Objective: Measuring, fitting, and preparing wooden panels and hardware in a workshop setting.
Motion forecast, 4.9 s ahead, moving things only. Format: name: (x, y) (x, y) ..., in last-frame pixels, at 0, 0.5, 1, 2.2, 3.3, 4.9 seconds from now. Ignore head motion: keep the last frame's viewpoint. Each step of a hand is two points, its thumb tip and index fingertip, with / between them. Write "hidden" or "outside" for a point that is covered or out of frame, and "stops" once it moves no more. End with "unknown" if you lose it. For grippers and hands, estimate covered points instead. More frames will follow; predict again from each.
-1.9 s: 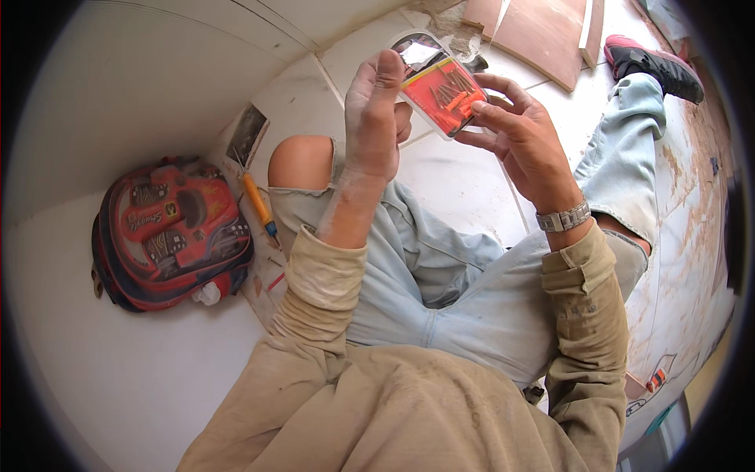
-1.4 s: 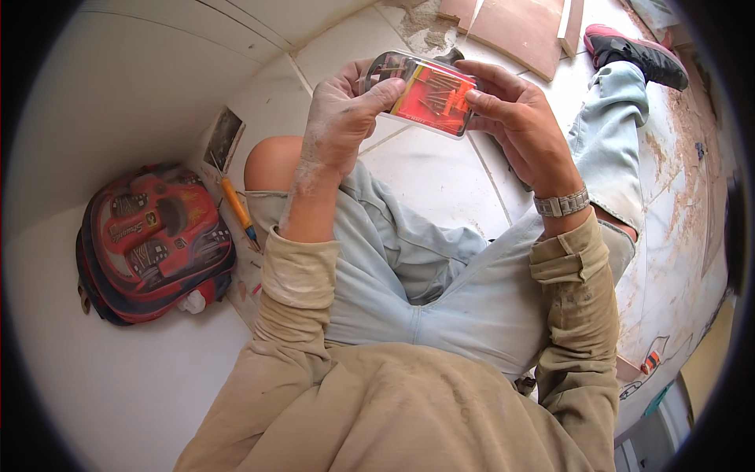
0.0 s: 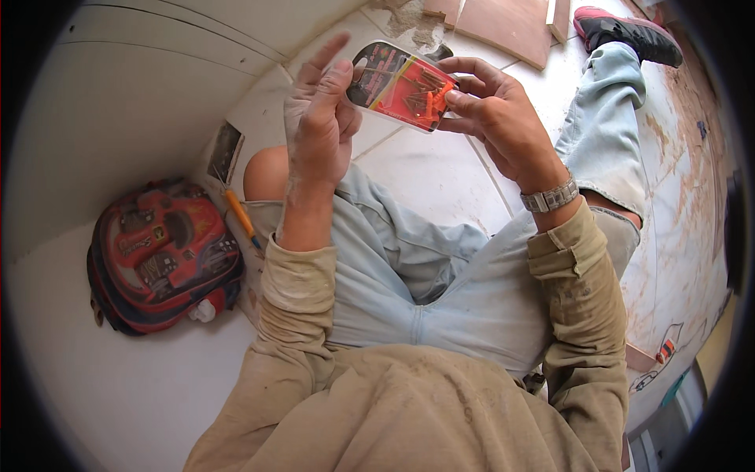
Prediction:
clear and red blister pack of screws and wall plugs: (403, 86) (400, 87) (397, 63) (430, 99) (419, 92) (428, 82)
small orange wall plug: hidden (320, 109) hidden (352, 120) hidden hidden
left hand: (340, 60)/(360, 50) (364, 86)/(353, 45) (346, 59)/(356, 52) (346, 66)/(386, 68) (387, 84)/(396, 85) (395, 87)/(400, 82)
right hand: (447, 91)/(435, 73) (447, 91)/(434, 70) (446, 82)/(437, 63) (475, 64)/(454, 55) (454, 112)/(455, 53) (449, 86)/(462, 33)

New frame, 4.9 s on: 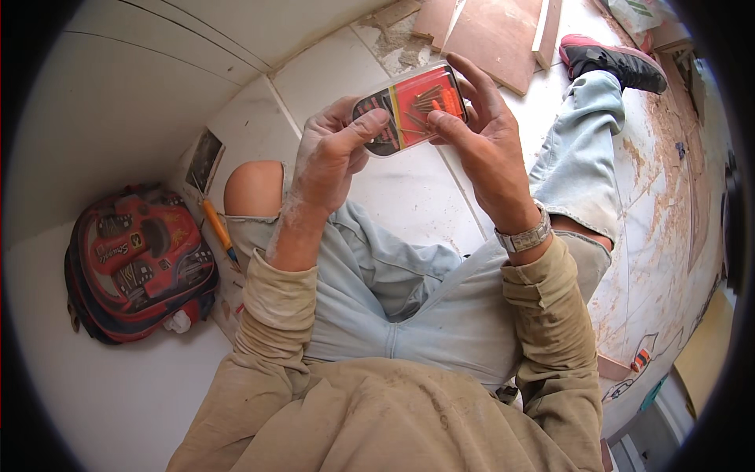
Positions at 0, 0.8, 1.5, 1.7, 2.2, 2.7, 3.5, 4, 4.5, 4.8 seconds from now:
clear and red blister pack of screws and wall plugs: (410, 109) (412, 110) (405, 106) (374, 119) (197, 311) (224, 339) (419, 242) (431, 228) (424, 227) (438, 231)
left hand: (379, 113)/(384, 107) (384, 113)/(393, 106) (360, 78)/(389, 100) (341, 85)/(379, 93) (178, 308)/(190, 306) (212, 343)/(209, 340) (231, 262)/(230, 249) (223, 228)/(216, 220) (237, 311)/(233, 302) (268, 328)/(265, 320)
right hand: (431, 114)/(448, 60) (438, 101)/(451, 63) (453, 109)/(449, 91) (422, 138)/(422, 123) (453, 142)/(457, 133) (467, 163)/(468, 162) (412, 291)/(427, 247) (426, 266)/(437, 233) (427, 262)/(432, 232) (444, 265)/(445, 234)

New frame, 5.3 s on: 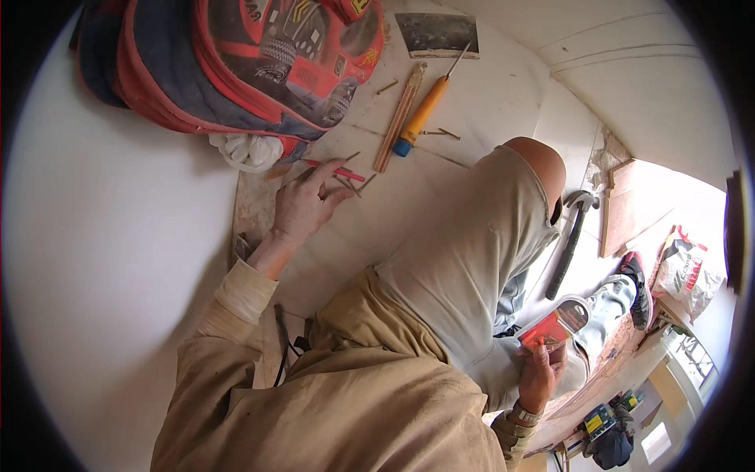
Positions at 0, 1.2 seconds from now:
clear and red blister pack of screws and wall plugs: (554, 324) (527, 287)
left hand: (349, 194)/(339, 160) (522, 301)/(516, 260)
right hand: (544, 345)/(548, 329) (506, 338)/(547, 301)

